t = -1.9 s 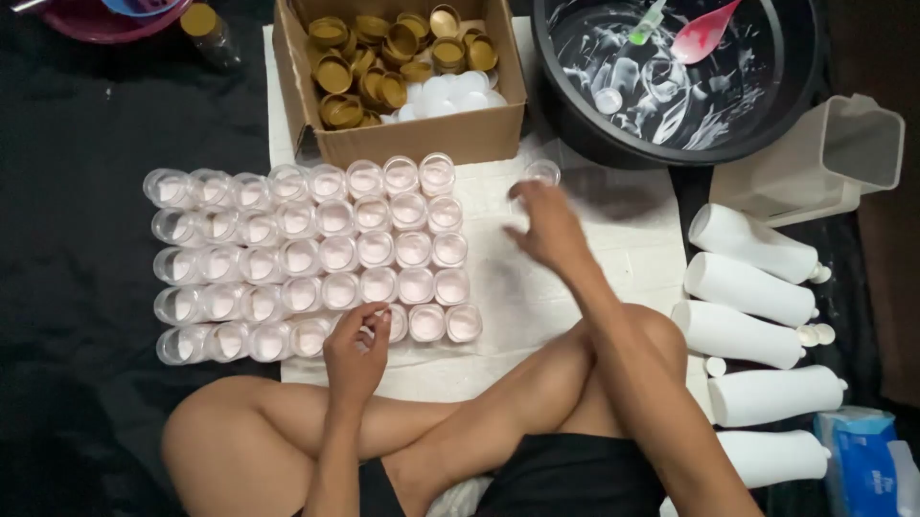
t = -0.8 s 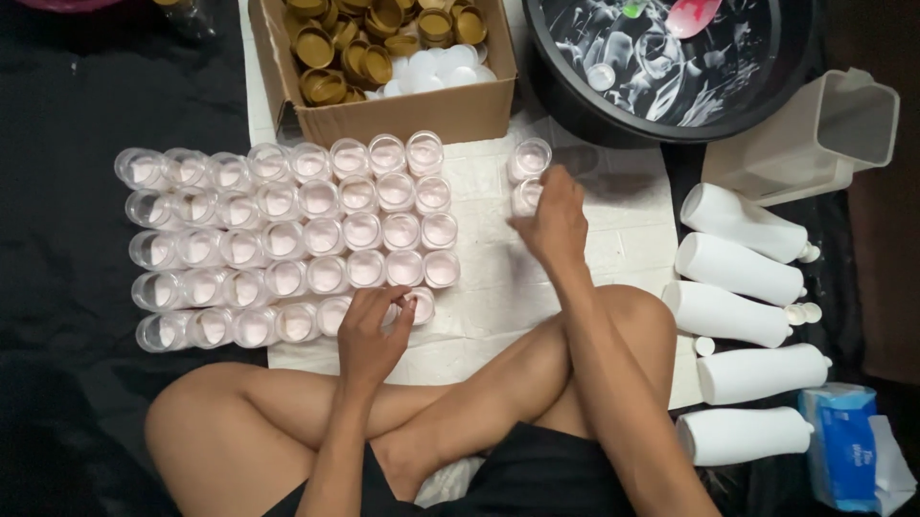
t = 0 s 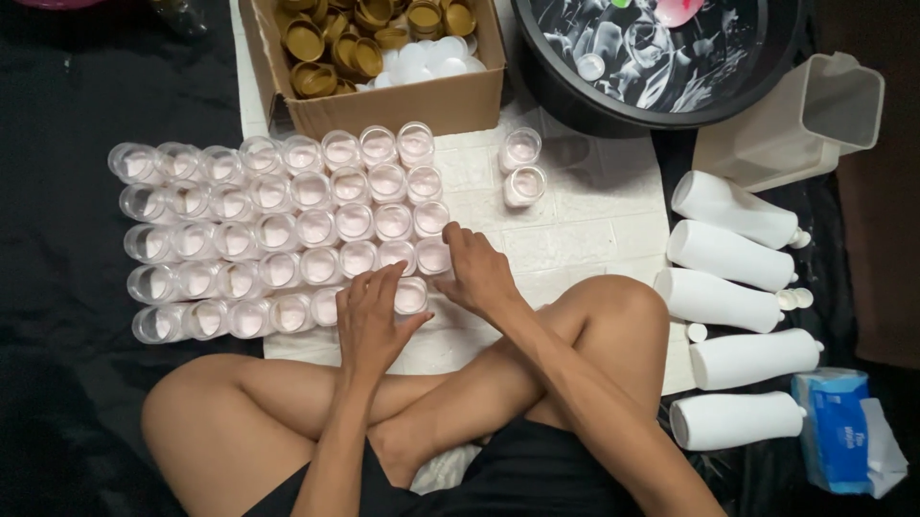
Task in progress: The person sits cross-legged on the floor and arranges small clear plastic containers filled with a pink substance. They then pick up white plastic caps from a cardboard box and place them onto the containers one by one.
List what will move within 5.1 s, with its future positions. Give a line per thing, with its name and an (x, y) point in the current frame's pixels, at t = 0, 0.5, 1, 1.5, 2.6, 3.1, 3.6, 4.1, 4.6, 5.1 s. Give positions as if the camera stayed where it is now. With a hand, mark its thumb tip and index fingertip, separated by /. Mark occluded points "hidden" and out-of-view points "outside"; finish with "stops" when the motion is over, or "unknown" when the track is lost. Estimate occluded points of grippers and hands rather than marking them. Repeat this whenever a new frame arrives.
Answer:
clear jar of pink cream: (433, 257) (458, 254) (529, 220) stops
clear jar of pink cream: (410, 296) (408, 295) (428, 300) (480, 160) (485, 150) stops
clear jar of pink cream: (430, 218) (430, 218) (430, 218) hidden (426, 214) (483, 184) stops
clear jar of pink cream: (424, 184) (424, 184) (424, 184) hidden (421, 175) (440, 200) (496, 230) (495, 220) stops
clear jar of pink cream: (415, 142) (415, 142) (415, 142) (415, 142) (415, 142) (415, 142) (415, 142) (415, 142) (414, 144) (448, 157)
left hand: (427, 315)/(404, 265) (428, 314)/(394, 281) (448, 313)/(417, 279) (501, 173)/(470, 143) (409, 204)/(419, 158) (444, 220)/(439, 179) (500, 247)/(495, 215) (513, 242)/(484, 203) (420, 164)/(406, 126) (452, 182)/(433, 137)
right hand: (438, 284)/(446, 241) (450, 270)/(470, 233) (520, 238)/(548, 205) (528, 232)/(546, 193) (428, 241)/(430, 189) (483, 209)/(489, 163) (534, 252)/(553, 207) (545, 243)/(549, 200) (546, 242)/(551, 197) (543, 233)/(555, 188)

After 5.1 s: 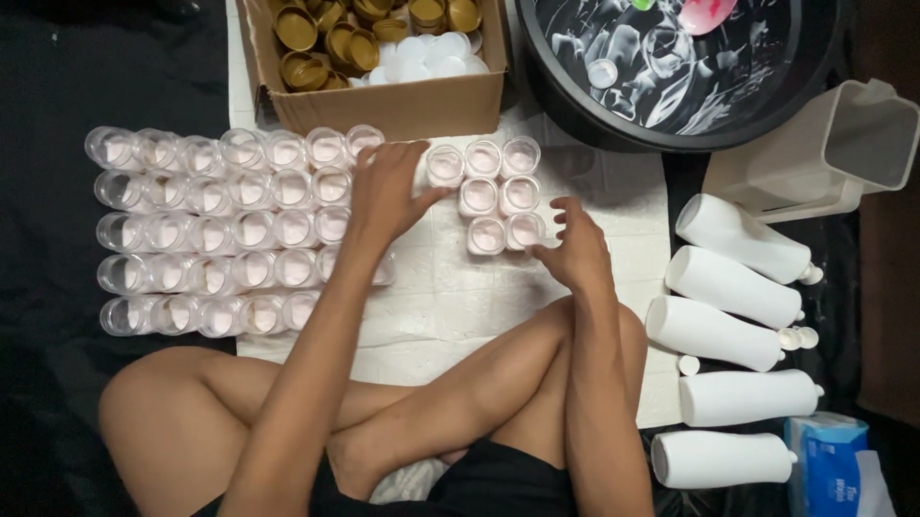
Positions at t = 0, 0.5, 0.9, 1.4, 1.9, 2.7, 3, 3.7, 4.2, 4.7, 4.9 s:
clear jar of pink cream: (381, 267) (380, 271) (403, 267) (436, 210) (443, 206) stops
clear jar of pink cream: (349, 307) (351, 309) (344, 309) (344, 308) (426, 281) (452, 244) stops
clear jar of pink cream: (377, 228) (377, 228) (377, 228) (377, 228) (377, 228) (380, 228) (382, 228) (499, 284) (533, 266) (526, 278) (526, 278)
left hand: (445, 193)/(428, 145) (371, 334)/(360, 282) (357, 337)/(343, 290) (355, 331)/(338, 290) (437, 304)/(421, 263) (443, 266)/(404, 214) (396, 259)/(368, 212) (514, 307)/(495, 266) (543, 288)/(526, 250) (459, 358)/(467, 312) (472, 357)/(480, 312)
right hand: (536, 255)/(554, 207) (387, 294)/(385, 252) (401, 290)/(404, 227) (440, 236)/(440, 181) (521, 228)/(543, 194) (510, 241)/(533, 200) (519, 238)/(543, 201) (530, 226)/(561, 195) (528, 224)/(557, 192) (586, 242)/(605, 211) (616, 274)/(600, 263)

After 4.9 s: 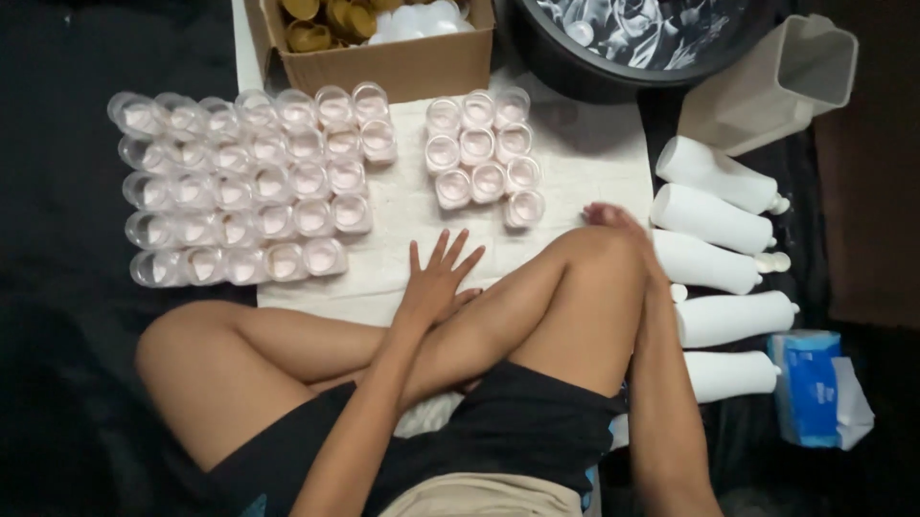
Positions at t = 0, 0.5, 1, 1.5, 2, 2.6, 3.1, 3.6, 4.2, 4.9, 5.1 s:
clear jar of pink cream: (351, 214) (351, 214) (351, 214) (351, 214) (349, 213) (422, 241) (501, 213) stops
clear jar of pink cream: (325, 257) (325, 257) (325, 257) (325, 257) (325, 257) (325, 257) (331, 255) (338, 260) (462, 222) stops
left hand: (479, 290)/(483, 250) (467, 299)/(487, 267) (475, 315)/(451, 279) (452, 279)/(447, 267) (320, 228)/(314, 223) (350, 229)/(337, 217) (345, 282)/(329, 231) (345, 279)/(338, 239) (471, 246)/(460, 204) (430, 178)/(424, 149) (435, 177)/(425, 147)
right hand: (604, 205)/(589, 200) (667, 261)/(660, 241) (713, 311)/(721, 283) (669, 257)/(676, 234) (353, 240)/(364, 206) (423, 256)/(423, 200) (505, 237)/(509, 182) (502, 232)/(510, 185) (506, 211)/(536, 169) (588, 134)/(552, 137) (569, 134)/(532, 129)

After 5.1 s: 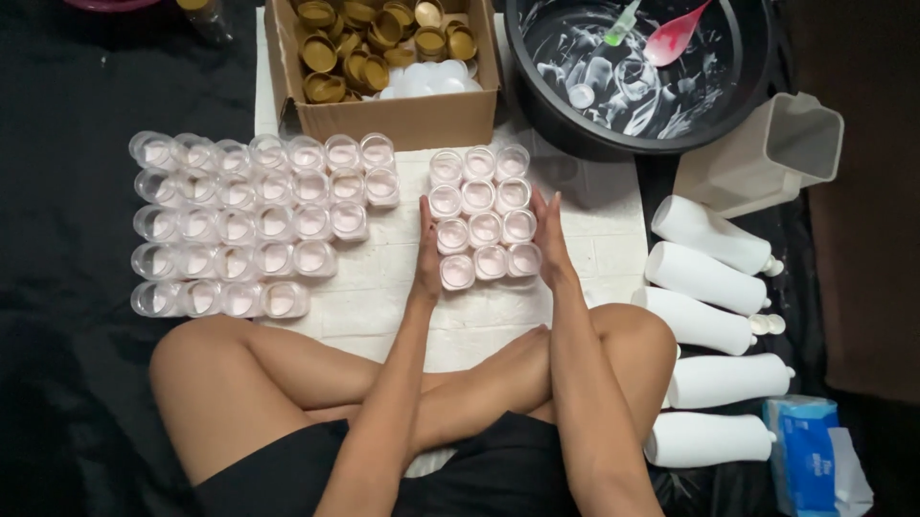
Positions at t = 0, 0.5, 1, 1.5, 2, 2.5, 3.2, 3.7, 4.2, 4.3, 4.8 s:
clear jar of pink cream: (381, 187) (381, 187) (381, 187) (397, 183) (406, 166) hidden hidden (416, 168) stops
clear jar of pink cream: (375, 152) (375, 152) (375, 152) (375, 152) (375, 152) (382, 166) (380, 181) stops
clear jar of pink cream: (348, 220) (348, 220) (348, 220) (348, 220) (348, 220) (348, 220) (348, 220) (346, 218) (348, 219) (350, 221) (418, 201)
clear jar of pink cream: (315, 258) (315, 258) (315, 258) (315, 258) (315, 258) (315, 258) (315, 258) (317, 253) (314, 253) (314, 253) (363, 241)
left hand: (431, 224)/(424, 193) (427, 220)/(425, 193) (308, 310)/(292, 275) (306, 313)/(289, 275) (308, 310)/(290, 273) (308, 297)/(287, 271) (299, 292)/(282, 268) (332, 270)/(300, 236) (326, 269)/(290, 233) (328, 269)/(289, 233) (380, 252)/(344, 214)
right hand: (562, 192)/(529, 182) (563, 189)/(536, 181) (395, 217)/(406, 181) (394, 200)/(399, 153) (393, 183)/(382, 123) (391, 188)/(383, 146) (380, 209)/(367, 158) (345, 236)/(348, 199) (342, 236)/(349, 193) (345, 238)/(351, 193) (417, 217)/(420, 178)

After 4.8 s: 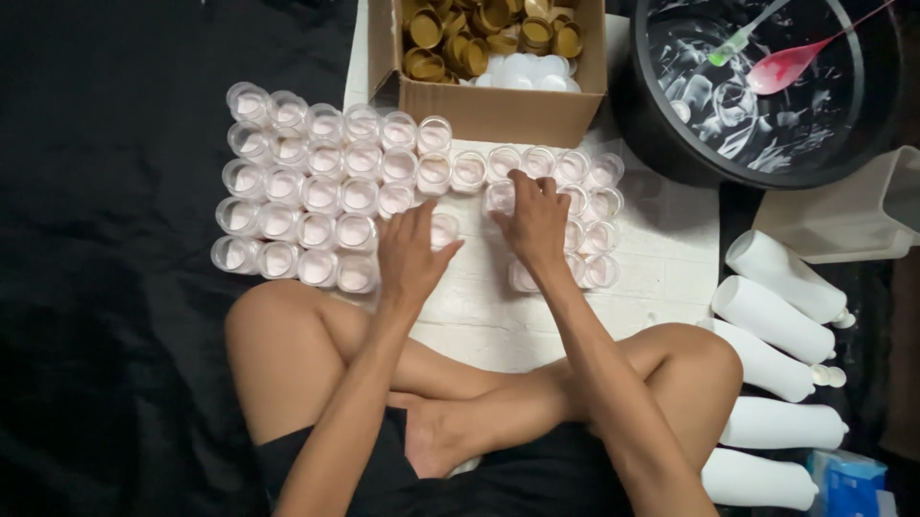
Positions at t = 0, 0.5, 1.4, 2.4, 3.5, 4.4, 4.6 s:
clear jar of pink cream: (443, 230) (468, 200) stops
clear jar of pink cream: (358, 273) (358, 273) (363, 275) (493, 233) stops
clear jar of pink cream: (397, 200) (397, 200) (392, 199) (413, 212) (430, 205) stops
clear jar of pink cream: (355, 233) (355, 233) (355, 233) (355, 233) (355, 233) (348, 232) (380, 241)
clear jar of pink cream: (318, 267) (318, 267) (318, 267) (318, 267) (314, 264) (326, 270) (343, 272)
left hand: (459, 244)/(434, 201) (490, 218)/(462, 176) (387, 220)/(367, 190) (425, 230)/(404, 178) (333, 278)/(295, 250) (340, 289)/(311, 241) (353, 291)/(332, 239)
right hand: (497, 214)/(510, 176) (511, 233)/(526, 204) (355, 294)/(370, 253) (505, 258)/(497, 216) (398, 269)/(401, 237) (342, 250)/(353, 211) (371, 260)/(379, 216)

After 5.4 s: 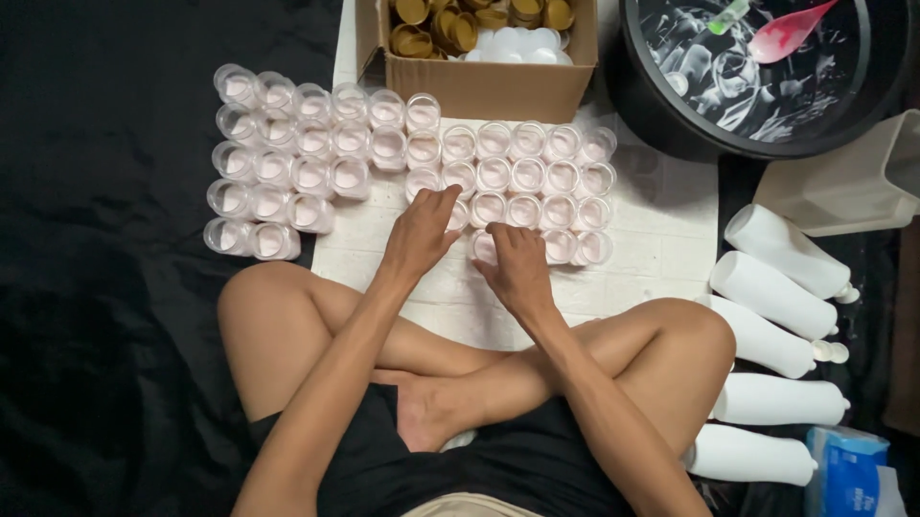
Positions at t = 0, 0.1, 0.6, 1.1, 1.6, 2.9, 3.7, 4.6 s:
clear jar of pink cream: (309, 213) (309, 213) (309, 213) (309, 213) (309, 213) (406, 223) (416, 220) (416, 220)
clear jar of pink cream: (349, 177) (349, 177) (349, 177) (349, 177) (349, 177) (449, 256) stops
clear jar of pink cream: (275, 241) (275, 241) (275, 241) (275, 241) (275, 241) (275, 241) hidden (299, 233)
left hand: (455, 236)/(460, 191) (453, 239)/(460, 191) (447, 239)/(461, 192) (453, 236)/(453, 189) (311, 244)/(279, 209) (409, 244)/(395, 186) (319, 257)/(285, 216) (308, 252)/(274, 223)
right hand: (481, 263)/(489, 230) (482, 261)/(489, 228) (480, 265)/(491, 229) (482, 265)/(493, 229) (375, 233)/(378, 204) (446, 271)/(454, 238) (442, 271)/(456, 240) (531, 256)/(559, 229)

